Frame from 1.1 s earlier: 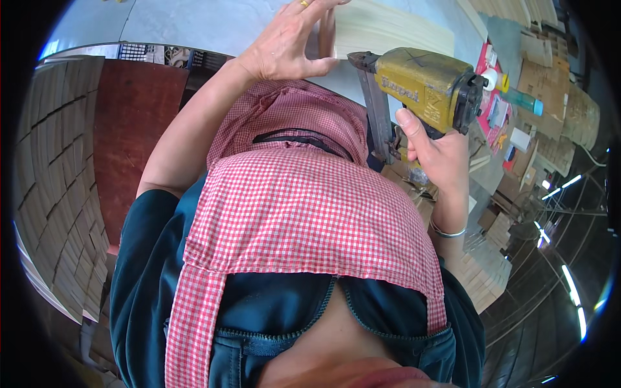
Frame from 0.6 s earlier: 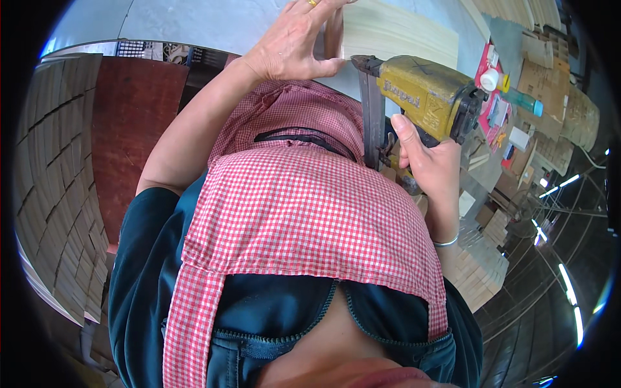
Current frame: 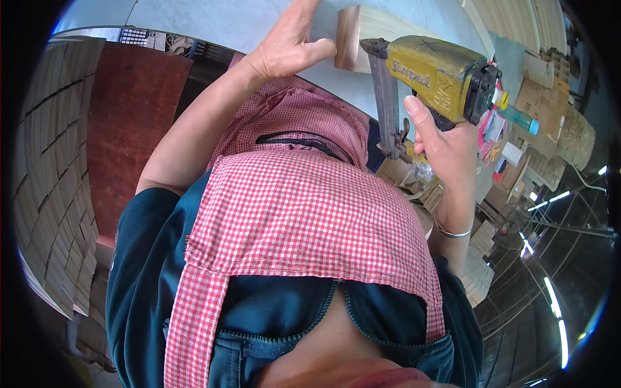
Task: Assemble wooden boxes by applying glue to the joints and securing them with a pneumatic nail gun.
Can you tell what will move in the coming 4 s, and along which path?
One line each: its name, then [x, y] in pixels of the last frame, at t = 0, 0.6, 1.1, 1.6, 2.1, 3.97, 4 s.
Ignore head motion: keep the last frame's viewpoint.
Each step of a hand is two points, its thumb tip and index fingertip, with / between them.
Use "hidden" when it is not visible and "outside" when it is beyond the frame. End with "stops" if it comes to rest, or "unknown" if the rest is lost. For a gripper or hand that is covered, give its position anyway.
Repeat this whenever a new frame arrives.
yellow pneumatic nail gun: [427, 89] [442, 56] [443, 40] [481, 64] [488, 75] [461, 146] [462, 146]
rectangular wooden box: [380, 37] [380, 43] [384, 43] [389, 44] [387, 50] outside outside
right hand: [409, 105]/[416, 95] [430, 73]/[435, 73] [430, 56]/[433, 61] [464, 69]/[462, 75] [471, 81]/[468, 87] [449, 141]/[461, 141] [452, 139]/[463, 139]

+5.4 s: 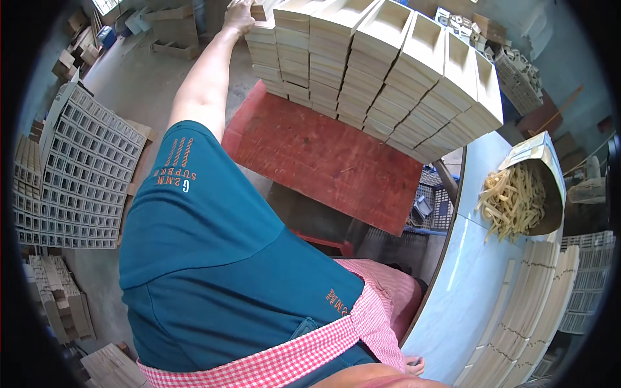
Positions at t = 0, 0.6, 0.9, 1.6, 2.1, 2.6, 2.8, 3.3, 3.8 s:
pink wiping rag: outside outside outside outside [448, 291] outside [340, 377] hidden hidden
left hand: [245, 14]/[254, 5] [261, 24]/[256, 16] [327, 125]/[330, 124] [351, 167]/[358, 168] [410, 203]/[411, 199] [423, 314]/[426, 314] [376, 361]/[387, 374] [367, 365]/[368, 379] [363, 364]/[365, 380]
right hand: [416, 360]/[422, 358] [410, 354]/[417, 355] [413, 366]/[422, 368] outside [431, 290]/[443, 283] outside [339, 371]/[338, 369] [372, 371]/[384, 363] [364, 359]/[369, 368]

